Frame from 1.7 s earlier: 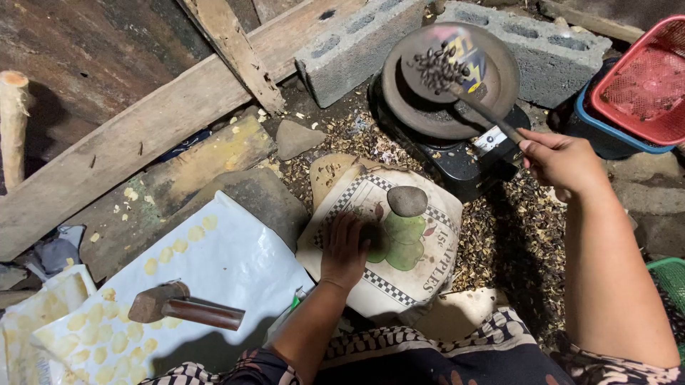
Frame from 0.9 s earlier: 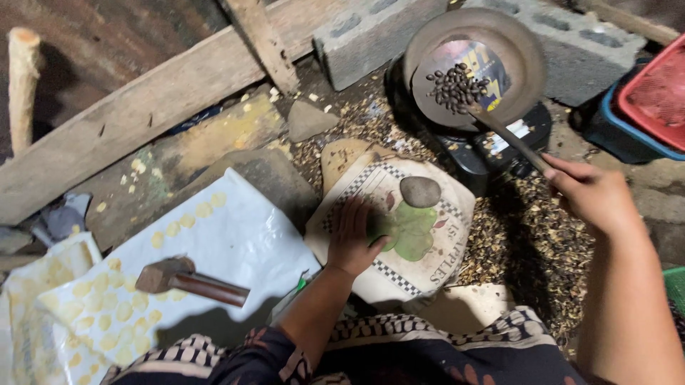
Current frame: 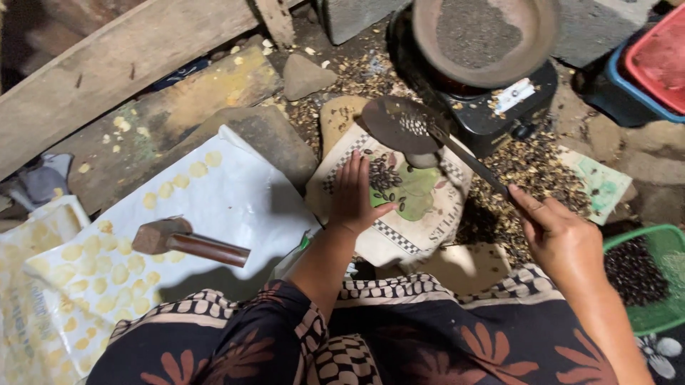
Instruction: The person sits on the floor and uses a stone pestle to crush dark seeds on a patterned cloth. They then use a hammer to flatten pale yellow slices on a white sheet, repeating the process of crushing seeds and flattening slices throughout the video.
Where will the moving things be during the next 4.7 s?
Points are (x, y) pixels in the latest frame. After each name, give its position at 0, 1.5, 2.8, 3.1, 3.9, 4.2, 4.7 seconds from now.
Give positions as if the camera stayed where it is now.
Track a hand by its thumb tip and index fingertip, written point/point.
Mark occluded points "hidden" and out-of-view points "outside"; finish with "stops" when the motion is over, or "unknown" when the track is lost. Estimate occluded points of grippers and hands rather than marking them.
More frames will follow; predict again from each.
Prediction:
perforated ladle with wooden handle: (439, 136) (663, 316) outside (648, 106) (486, 47) (514, 6) (518, 11)
scoopful of dark raw seeds: hidden (659, 263) outside (633, 50) (450, 6) (460, 0) (425, 31)
right hand: (527, 212)/(518, 186) (658, 379)/(645, 364) outside outside/(676, 188) (528, 105)/(528, 97) (543, 106)/(545, 75) (546, 99)/(551, 78)

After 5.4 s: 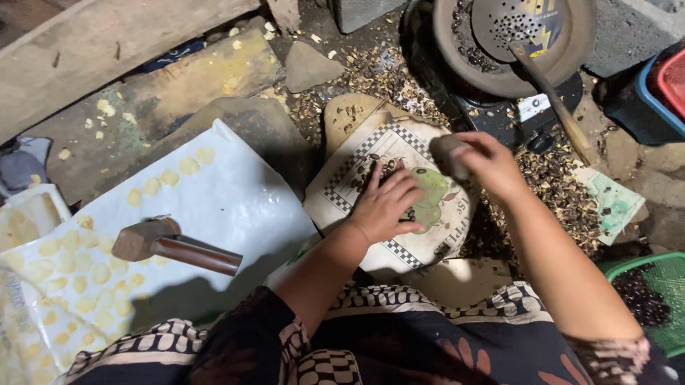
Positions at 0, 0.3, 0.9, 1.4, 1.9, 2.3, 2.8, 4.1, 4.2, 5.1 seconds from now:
round grey pounding stone: (449, 155) (465, 180) (437, 152) (429, 217) (448, 208) (441, 207) (449, 195) (413, 175) (425, 171) (421, 164)
scoopful of dark roasted seeds: (369, 174) (376, 173) (377, 169) (381, 169) (375, 169) (383, 169) (370, 180) hidden hidden (396, 193)
left hand: (425, 229)/(423, 191) (414, 214)/(412, 201) (420, 214)/(415, 199) (412, 202)/(412, 191) (415, 204)/(413, 196) (401, 192)/(403, 184) (423, 189)/(430, 173) (396, 181)/(394, 170) (395, 182)/(392, 174) (390, 181)/(389, 170)
right hand: (449, 154)/(453, 138) (458, 190)/(475, 172) (434, 157)/(449, 141) (428, 228)/(438, 202) (440, 218)/(451, 194) (434, 211)/(444, 192) (443, 202)/(456, 183) (413, 189)/(418, 162) (421, 181)/(432, 155) (418, 175)/(427, 154)

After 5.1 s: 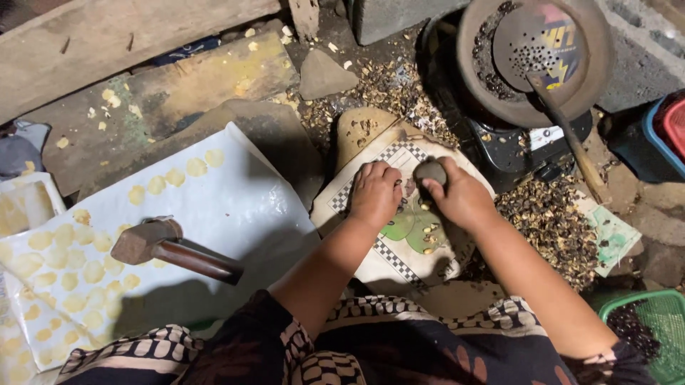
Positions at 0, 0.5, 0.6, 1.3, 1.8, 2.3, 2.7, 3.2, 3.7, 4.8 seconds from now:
round grey pounding stone: (430, 174) (420, 186) (424, 180) (409, 180) (410, 181) (416, 166) (411, 174) (411, 160) (440, 177) (408, 172)
left hand: (398, 189)/(398, 178) (400, 185)/(402, 172) (397, 183)/(401, 173) (394, 183)/(395, 171) (397, 181)/(395, 176) (384, 184)/(386, 168) (391, 182)/(388, 174) (381, 180)/(381, 169) (393, 174)/(391, 168) (377, 181)/(383, 162)
right hand: (428, 185)/(437, 165) (420, 200)/(424, 174) (425, 193)/(431, 167) (412, 195)/(414, 170) (414, 199)/(415, 175) (415, 176)/(427, 157) (417, 188)/(423, 166) (411, 168)/(418, 151) (439, 187)/(451, 169) (415, 185)/(415, 164)

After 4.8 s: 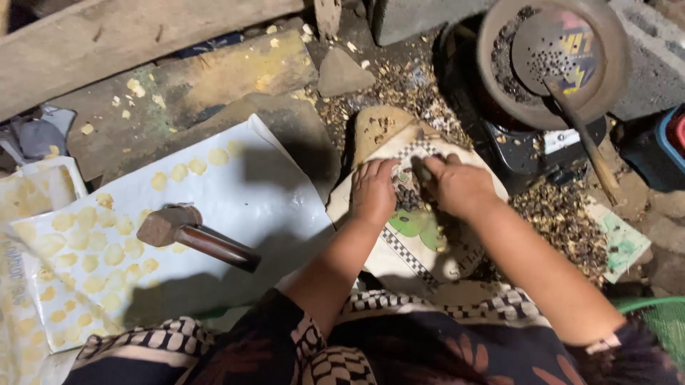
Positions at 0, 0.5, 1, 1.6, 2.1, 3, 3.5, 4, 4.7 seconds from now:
round grey pounding stone: (424, 171) (419, 154) (471, 190) (489, 181) stops
scoopful of dark roasted seeds: (408, 196) (408, 196) (408, 196) (430, 179) (421, 184) stops
handful of pale yellow kernels: hidden hidden hidden hidden hidden (407, 195) (400, 179) (406, 183) (415, 188)
left hand: (392, 180)/(398, 162) (387, 180)/(397, 161) (382, 179)/(397, 163) (431, 193)/(431, 191) (419, 182)/(422, 181) (400, 177)/(412, 181) (401, 155)/(396, 162) (397, 150)/(397, 158) (423, 168)/(433, 173)
right hand: (430, 186)/(431, 165) (420, 165)/(428, 141) (463, 213)/(468, 178) (443, 195)/(445, 196) (466, 224)/(462, 220) (436, 174)/(433, 173) (457, 168)/(460, 170) (439, 178)/(438, 169) (454, 202)/(454, 197)

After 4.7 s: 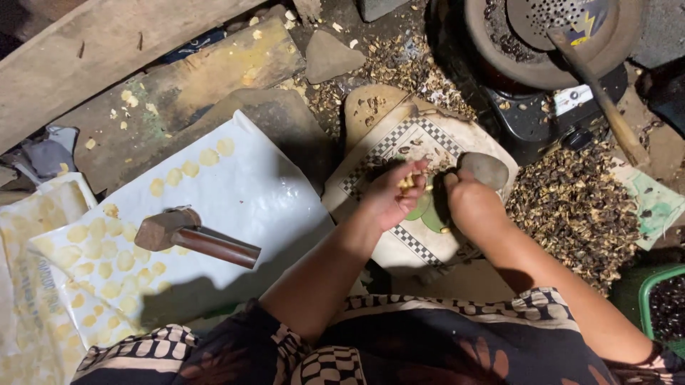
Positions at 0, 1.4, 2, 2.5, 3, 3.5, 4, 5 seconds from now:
metal hammer with brown handle: (187, 237) (187, 237) (195, 243) (269, 184) (256, 183) (174, 149) (223, 166) (163, 141)
handful of pale yellow kernels: (407, 183) (397, 173) (282, 185) (208, 193) (202, 200) hidden hidden hidden
left hand: (413, 161)/(424, 165) (408, 146)/(411, 158) (196, 196)/(201, 191) (216, 194)/(207, 192) (206, 199)/(197, 198) (230, 173)/(223, 173) (206, 192)/(196, 192) (230, 167)/(222, 169)
right hand: (452, 193)/(453, 187) (460, 170)/(450, 164) (219, 255)/(229, 239) (286, 200)/(298, 179) (273, 194)/(286, 183) (198, 152)/(210, 174) (234, 179)/(258, 167) (183, 150)/(200, 154)

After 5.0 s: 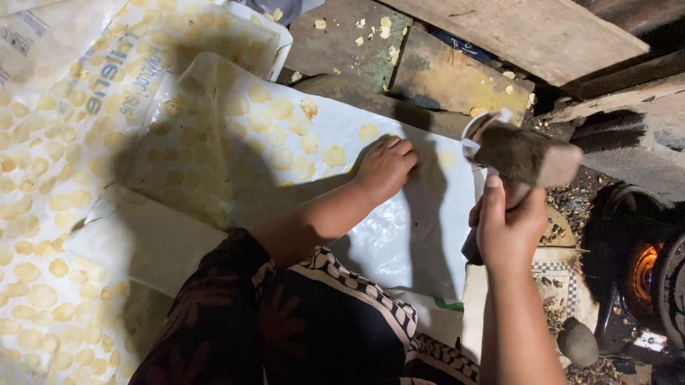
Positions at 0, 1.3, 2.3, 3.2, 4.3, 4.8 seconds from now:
metal hammer with brown handle: (518, 169) (420, 167) (405, 160) (439, 133) (375, 111) (379, 118)
left hand: (414, 168)/(409, 164) (374, 156)/(378, 142) (359, 155)/(358, 131) (358, 140)/(358, 127) (330, 112)/(336, 87) (339, 152)/(339, 144)
right hand: (494, 175)/(500, 193) (409, 184)/(429, 187) (395, 176)/(417, 180) (420, 146)/(414, 177) (367, 131)/(384, 139) (375, 138)/(394, 137)

